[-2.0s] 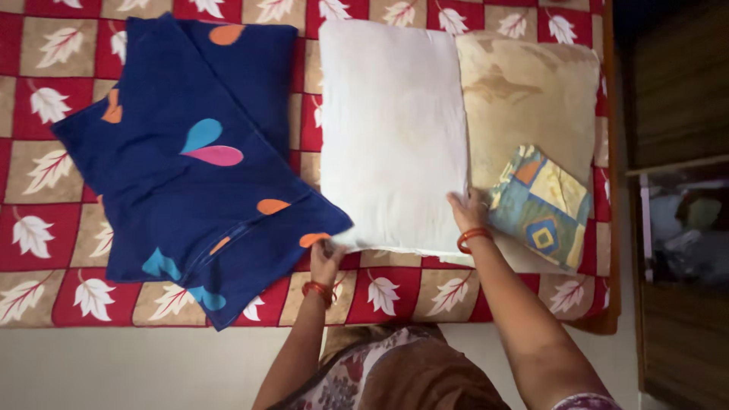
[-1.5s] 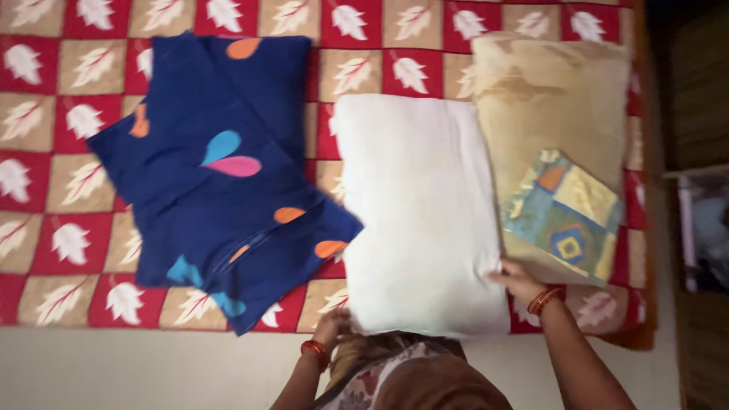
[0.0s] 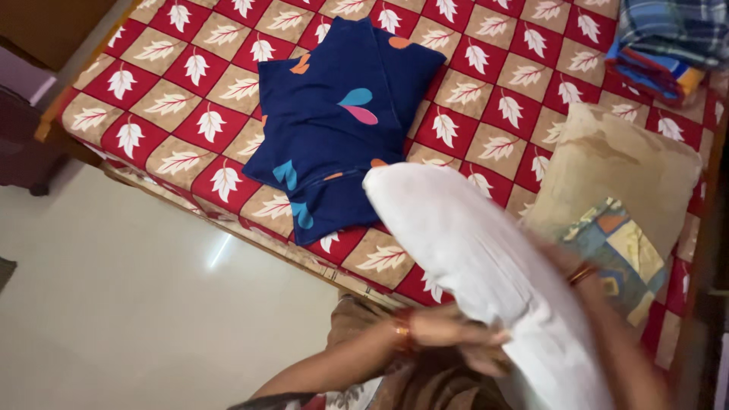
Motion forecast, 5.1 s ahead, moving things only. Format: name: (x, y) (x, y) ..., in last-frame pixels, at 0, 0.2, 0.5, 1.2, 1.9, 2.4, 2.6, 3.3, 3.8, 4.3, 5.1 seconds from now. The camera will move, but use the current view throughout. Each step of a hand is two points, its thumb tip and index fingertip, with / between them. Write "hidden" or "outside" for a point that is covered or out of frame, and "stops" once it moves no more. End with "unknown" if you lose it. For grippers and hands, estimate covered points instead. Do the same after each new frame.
white pillow: (501, 290) (443, 287) (370, 276) (347, 261) (411, 261) (421, 262) (423, 268) (448, 291) (476, 343) (483, 337) (448, 313)
navy pillowcase with hearts: (325, 134) (325, 134) (342, 132) (345, 124) (348, 110) (352, 112) (344, 130) (364, 157) (430, 217) (451, 225) (464, 198)
left hand: (497, 336)/(513, 337) (354, 264)/(357, 263) (319, 214)/(308, 199) (310, 184)/(310, 185) (307, 194)/(305, 187) (329, 221)/(323, 196) (350, 256)/(346, 235) (435, 162)/(446, 141) (501, 266)/(502, 259) (412, 324)/(416, 315) (374, 242)/(376, 245)
right hand: (523, 235)/(509, 251) (467, 256)/(456, 245) (412, 247)/(407, 235) (390, 236)/(385, 227) (455, 227)/(459, 218) (454, 222)/(458, 214) (453, 221)/(457, 214) (488, 239)/(496, 216) (523, 275)/(534, 264) (546, 262)/(553, 259) (506, 242)/(520, 218)

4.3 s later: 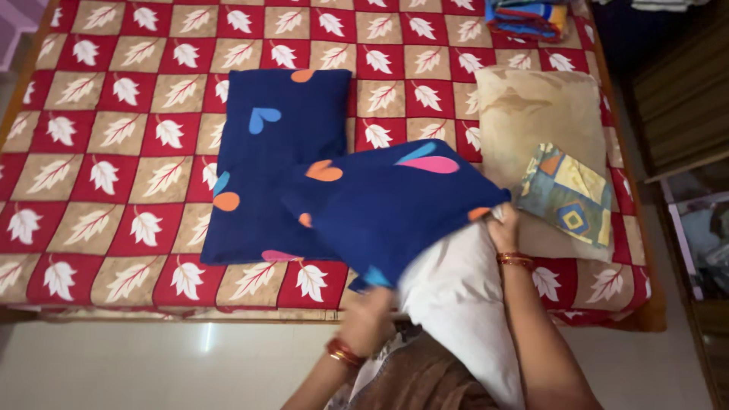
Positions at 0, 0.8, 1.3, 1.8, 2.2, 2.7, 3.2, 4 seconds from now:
white pillow: (458, 298) (412, 288) (417, 300) (415, 327) (415, 276) (442, 248) (426, 180) (391, 150)
navy pillowcase with hearts: (387, 211) (387, 182) (389, 206) (401, 239) (396, 190) (435, 180) (460, 108) (392, 232)
left hand: (388, 315)/(388, 304) (328, 257)/(330, 259) (338, 274)/(332, 278) (334, 310)/(335, 306) (344, 221)/(346, 226) (343, 177)/(352, 175) (287, 124)/(304, 113) (291, 166)/(292, 160)
right hand: (482, 210)/(487, 205) (437, 205)/(440, 180) (447, 220)/(468, 205) (475, 290)/(476, 280) (472, 216)/(462, 212) (531, 189)/(514, 188) (543, 105)/(529, 110) (533, 112)/(519, 102)

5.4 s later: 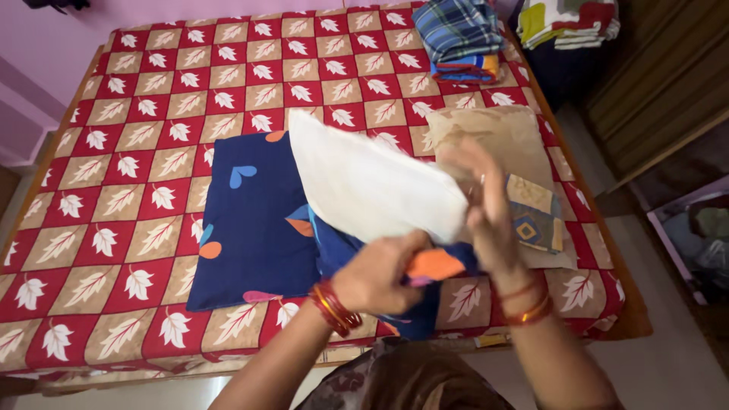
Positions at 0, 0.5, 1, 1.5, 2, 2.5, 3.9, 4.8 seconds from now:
white pillow: (376, 191) (407, 240) (473, 272) (485, 295) (522, 331) (473, 297) hidden (384, 262)
navy pillowcase with hearts: (393, 279) (347, 261) (406, 291) (400, 301) (364, 271) (375, 223) (399, 191) (365, 194)
left hand: (417, 284)/(431, 252) (336, 245)/(336, 239) (385, 275)/(381, 253) (363, 241)/(371, 228) (530, 269)/(553, 242) (388, 283)/(381, 278) (446, 315)/(441, 296) (319, 289)/(323, 295)
right hand: (472, 216)/(469, 143) (498, 225)/(483, 224) (422, 222)/(431, 192) (453, 261)/(445, 237) (463, 265)/(451, 250) (484, 223)/(495, 205) (409, 234)/(395, 222) (395, 284)/(384, 264)

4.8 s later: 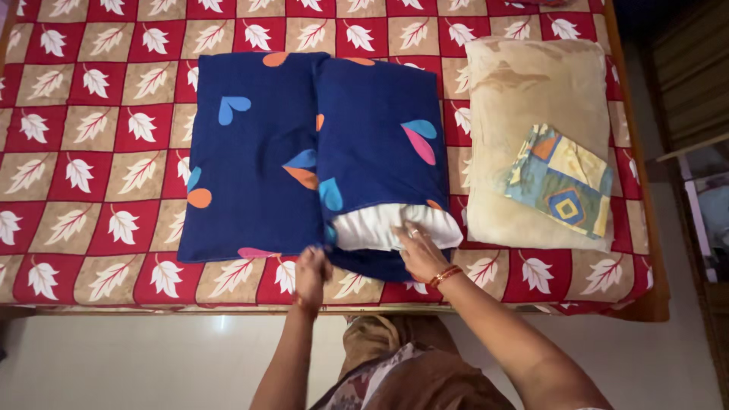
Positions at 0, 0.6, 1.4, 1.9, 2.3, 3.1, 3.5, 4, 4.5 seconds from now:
white pillow: (393, 228) (427, 242) (385, 296) (394, 278) (391, 190) (358, 154) (320, 256) (414, 192) (380, 193)
navy pillowcase with hearts: (379, 148) (376, 165) (368, 199) (378, 187) (390, 250) (364, 227) (412, 265) (402, 246) (358, 258)
left hand: (320, 251)/(323, 257) (364, 250)/(359, 231) (312, 301)/(311, 287) (318, 274)/(318, 269) (243, 204)/(239, 198) (444, 214)/(425, 192) (442, 190)/(439, 200) (314, 255)/(317, 231) (266, 237)/(257, 220)
right hand: (404, 253)/(394, 230) (384, 229)/(383, 211) (443, 267)/(450, 259) (465, 246)/(463, 230) (519, 138)/(515, 133) (512, 119)/(508, 120) (512, 163)/(508, 151) (508, 226)/(519, 222) (504, 226)/(517, 217)

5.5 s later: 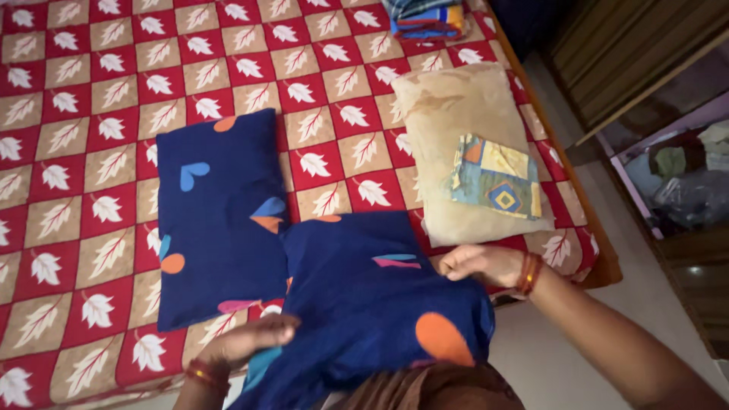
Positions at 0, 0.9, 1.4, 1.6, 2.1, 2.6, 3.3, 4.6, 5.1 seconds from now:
navy pillowcase with hearts: (370, 302) (361, 297) (325, 215) (318, 196) (325, 206) (299, 170) (316, 179) (309, 187) (340, 184)
left hand: (288, 333)/(296, 325) (287, 336)/(288, 323) (248, 277)/(241, 260) (229, 254)/(222, 236) (185, 195)/(190, 209) (231, 239)/(220, 222) (198, 191)/(186, 188) (243, 272)/(254, 268) (263, 243)/(269, 239)
right hand: (446, 273)/(442, 276) (454, 286)/(438, 263) (422, 176)/(413, 163) (426, 143)/(418, 131) (426, 151)/(414, 141) (410, 123)/(396, 116) (399, 135)/(407, 133) (366, 207)/(362, 202) (374, 167)/(369, 156)

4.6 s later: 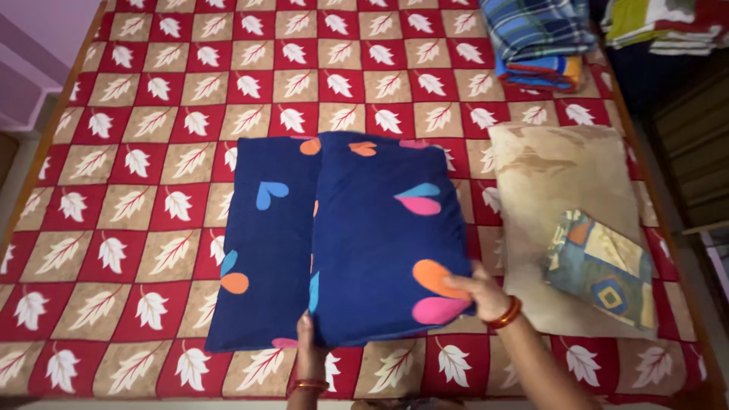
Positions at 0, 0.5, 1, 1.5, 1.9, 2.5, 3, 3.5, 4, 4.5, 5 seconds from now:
navy pillowcase with hearts: (385, 239) (429, 254) (393, 158) (305, 239) (305, 254) (391, 252) (377, 273) (377, 273) (363, 292) (366, 276) (401, 219)
navy pillow with hearts: (271, 241) (271, 241) (271, 241) (271, 241) (271, 241) (271, 241) (271, 241) (271, 241) (271, 241) (296, 187) (190, 276)
left hand: (303, 319)/(311, 311) (336, 300)/(337, 291) (191, 205)/(175, 176) (281, 330)/(295, 324) (312, 325)/(326, 317) (272, 315)/(266, 317) (373, 311)/(369, 283) (338, 277)/(325, 254) (279, 269)/(252, 264) (264, 336)/(271, 330) (94, 353)/(75, 356)
right hand: (450, 282)/(442, 271) (487, 258)/(478, 241) (532, 164)/(542, 146) (368, 343)/(363, 341) (417, 247)/(385, 250) (459, 317)/(461, 308) (373, 304)/(372, 282) (413, 260)/(416, 238) (464, 242)/(472, 229) (462, 268)/(454, 261) (507, 209)/(515, 192)

